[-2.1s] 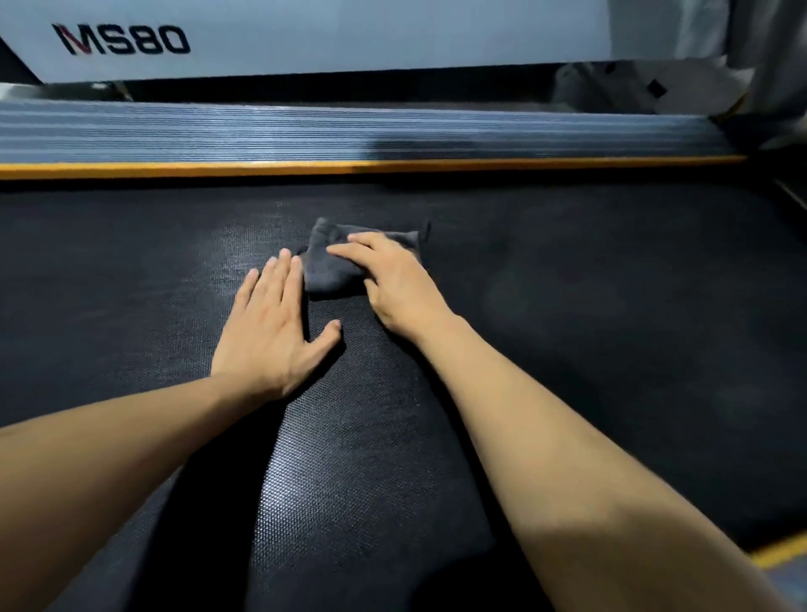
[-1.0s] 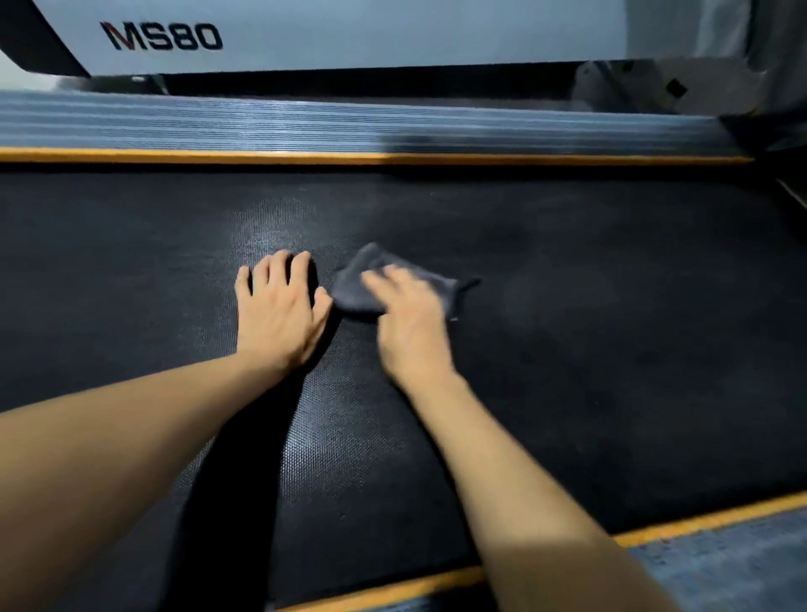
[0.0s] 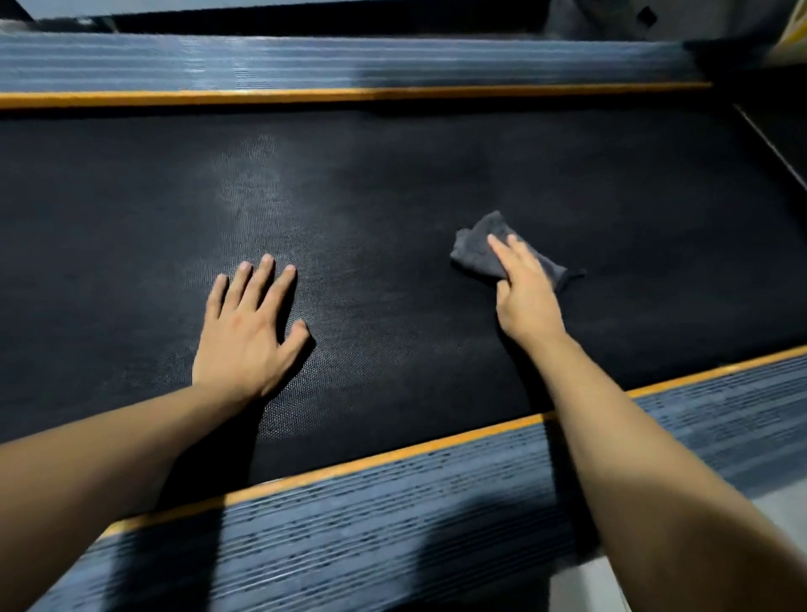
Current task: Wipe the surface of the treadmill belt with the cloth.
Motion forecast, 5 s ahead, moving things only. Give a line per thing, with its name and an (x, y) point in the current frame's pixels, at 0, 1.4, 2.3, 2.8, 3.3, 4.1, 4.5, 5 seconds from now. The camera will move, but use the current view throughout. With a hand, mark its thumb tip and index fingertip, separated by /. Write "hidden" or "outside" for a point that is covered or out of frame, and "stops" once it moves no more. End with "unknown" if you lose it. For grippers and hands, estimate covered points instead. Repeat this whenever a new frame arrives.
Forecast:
dark gray cloth: (504, 252) (497, 307) (437, 343) (519, 318) (346, 353) (320, 248) (332, 117) (243, 141)
left hand: (299, 319)/(285, 269) (285, 312)/(283, 269) (291, 311)/(283, 268) (291, 313)/(285, 269) (245, 346)/(248, 293) (221, 336)/(215, 302) (227, 264)/(223, 214) (228, 262)/(222, 212)
right hand: (509, 283)/(498, 239) (503, 341)/(497, 292) (434, 379)/(446, 338) (515, 348)/(542, 318) (338, 384)/(356, 346) (344, 268)/(339, 238) (351, 138)/(340, 105) (266, 158)/(241, 137)

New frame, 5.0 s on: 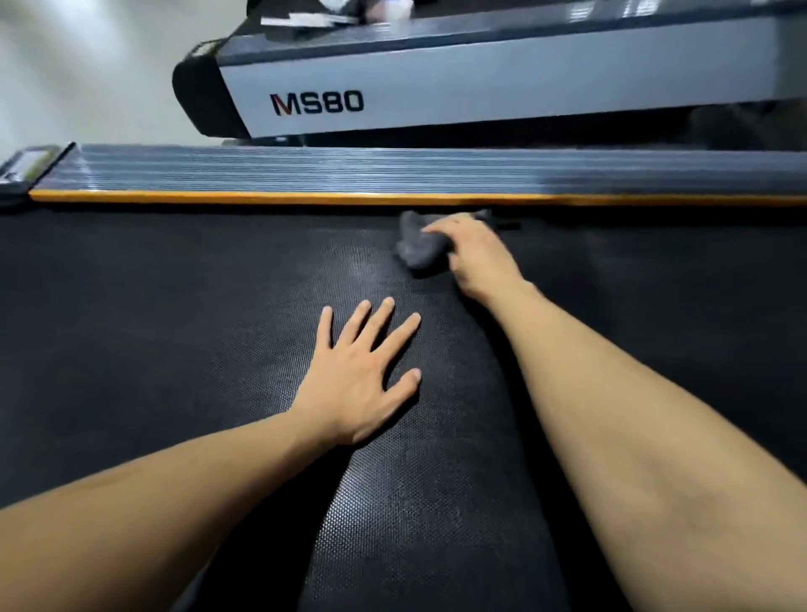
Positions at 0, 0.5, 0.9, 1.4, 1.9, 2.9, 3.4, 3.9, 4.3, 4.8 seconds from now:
dark gray cloth: (434, 240) (404, 259) (541, 256) (528, 278) (463, 316) (395, 396) (446, 431) (571, 464) (578, 513) outside
left hand: (418, 367)/(415, 310) (421, 367)/(415, 312) (406, 378)/(399, 327) (363, 455)/(359, 381) (357, 456)/(356, 383) (350, 462)/(310, 377) outside/(318, 455) outside/(318, 455) outside/(316, 457) (321, 611)/(317, 452)
right hand: (454, 257)/(431, 235) (412, 286)/(387, 259) (547, 283)/(531, 252) (542, 314)/(514, 274) (486, 349)/(454, 307) (408, 431)/(372, 384) (442, 488)/(418, 424) (570, 526)/(534, 452) (610, 583)/(551, 498) outside/(370, 609)

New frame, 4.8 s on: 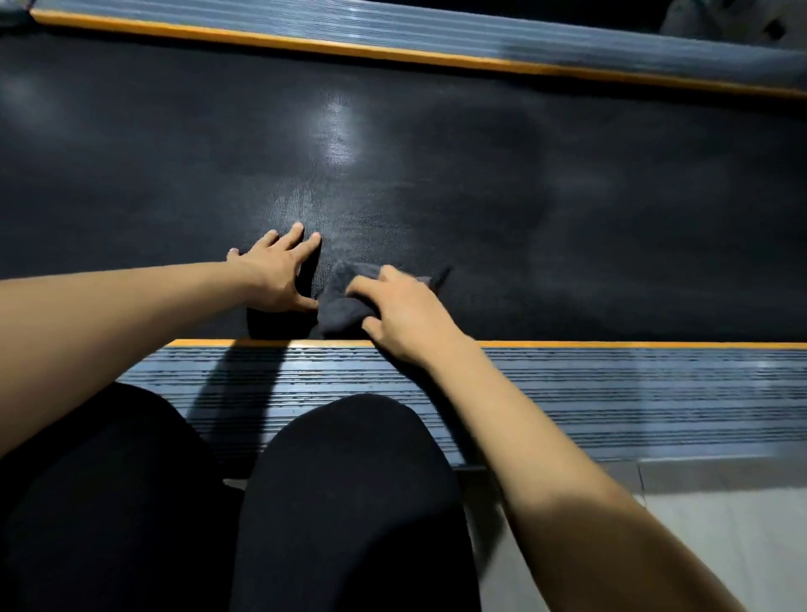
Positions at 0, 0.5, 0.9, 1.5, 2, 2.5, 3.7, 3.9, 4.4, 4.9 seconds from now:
dark gray cloth: (362, 297) (447, 280) (437, 276) (345, 258) (334, 74) (305, 70) (335, 92) (225, 106) (288, 122) (363, 137)
left hand: (326, 309)/(318, 231) (327, 313)/(317, 231) (316, 317)/(316, 232) (258, 260)/(263, 212) (222, 159)/(217, 131) (220, 155)/(211, 122) (217, 149)/(173, 116) (211, 150)/(160, 118) (203, 180)/(175, 158) (186, 242)/(158, 200)
right hand: (369, 322)/(356, 296) (455, 302)/(452, 276) (444, 296)/(439, 264) (353, 294)/(345, 257) (346, 88)/(350, 64) (305, 71)/(299, 65) (325, 119)/(325, 98) (232, 131)/(206, 102) (293, 152)/(280, 125) (370, 167)/(357, 129)

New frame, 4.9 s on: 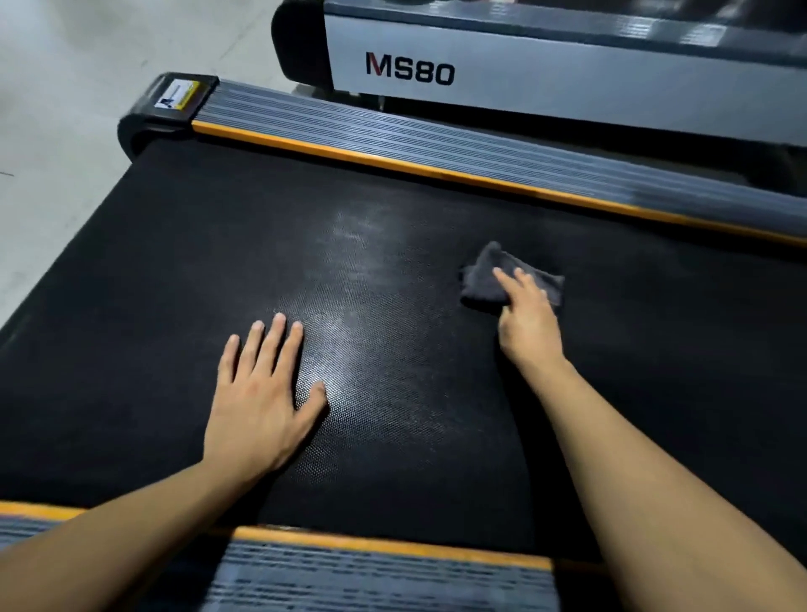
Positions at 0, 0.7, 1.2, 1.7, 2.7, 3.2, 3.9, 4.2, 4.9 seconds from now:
dark gray cloth: (508, 279) (516, 319) (470, 333) (386, 357) (515, 411) (469, 446) (471, 454) (360, 459) (357, 187)
left hand: (318, 383)/(292, 330) (317, 381)/(290, 327) (316, 380)/(291, 328) (294, 379)/(290, 330) (283, 486)/(275, 397) (283, 488)/(275, 398) (283, 488)/(276, 399) (283, 487)/(276, 399) (206, 291)/(202, 254)
right hand: (513, 311)/(501, 269) (518, 357)/(511, 307) (480, 374)/(461, 324) (392, 390)/(369, 339) (522, 446)/(509, 403) (481, 488)/(457, 437) (481, 499)/(464, 444) (357, 500)/(350, 441) (364, 204)/(375, 177)

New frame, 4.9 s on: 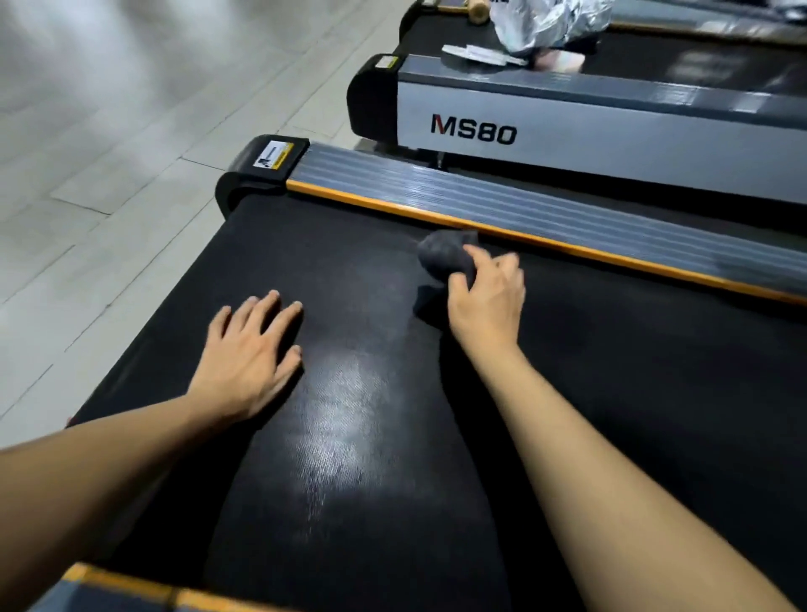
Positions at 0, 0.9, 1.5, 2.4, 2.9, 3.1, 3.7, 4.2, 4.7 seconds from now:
dark gray cloth: (451, 255) (442, 248) (427, 261) (354, 287) (450, 315) (340, 315) (356, 353) (411, 406) (426, 447)
left hand: (296, 349)/(291, 310) (283, 331)/(273, 291) (284, 331)/(272, 291) (281, 328)/(258, 289) (242, 384)/(237, 341) (226, 401)/(222, 353) (220, 401)/(206, 352) (216, 402)/(207, 353) (205, 404)/(206, 355)
right hand: (459, 272)/(469, 246) (449, 272)/(438, 242) (435, 287)/(416, 256) (356, 313)/(336, 280) (450, 345)/(434, 304) (336, 340)/(321, 302) (358, 386)/(339, 339) (412, 450)/(392, 390) (441, 492)/(403, 434)

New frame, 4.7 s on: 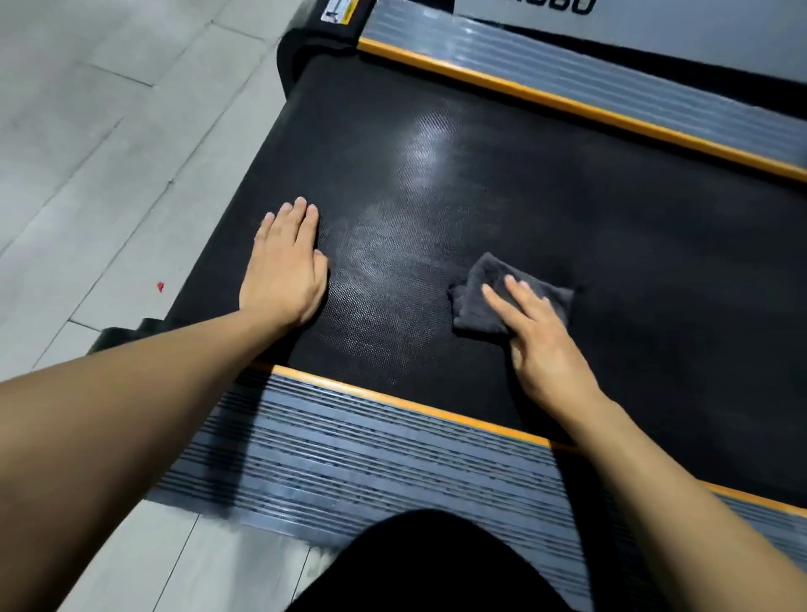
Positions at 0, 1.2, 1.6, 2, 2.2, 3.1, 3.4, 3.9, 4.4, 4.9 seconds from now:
dark gray cloth: (508, 299) (431, 359) (478, 367) (360, 236) (362, 156) (376, 74) (294, 86) (298, 104) (348, 121) (356, 154)
left hand: (315, 251)/(307, 211) (291, 295)/(300, 253) (292, 296)/(301, 253) (294, 283)/(301, 267) (302, 256)/(293, 233) (307, 255)/(298, 218) (310, 255)/(298, 219) (312, 254)/(297, 218) (313, 249)/(299, 212) (313, 249)/(298, 211)
right hand: (519, 336)/(489, 287) (453, 393)/(416, 365) (495, 397)/(463, 362) (369, 258)/(359, 231) (369, 173)/(363, 153) (384, 88)/(369, 75) (294, 98)/(275, 91) (308, 123)/(283, 114) (357, 151)/(332, 131) (365, 174)/(336, 148)

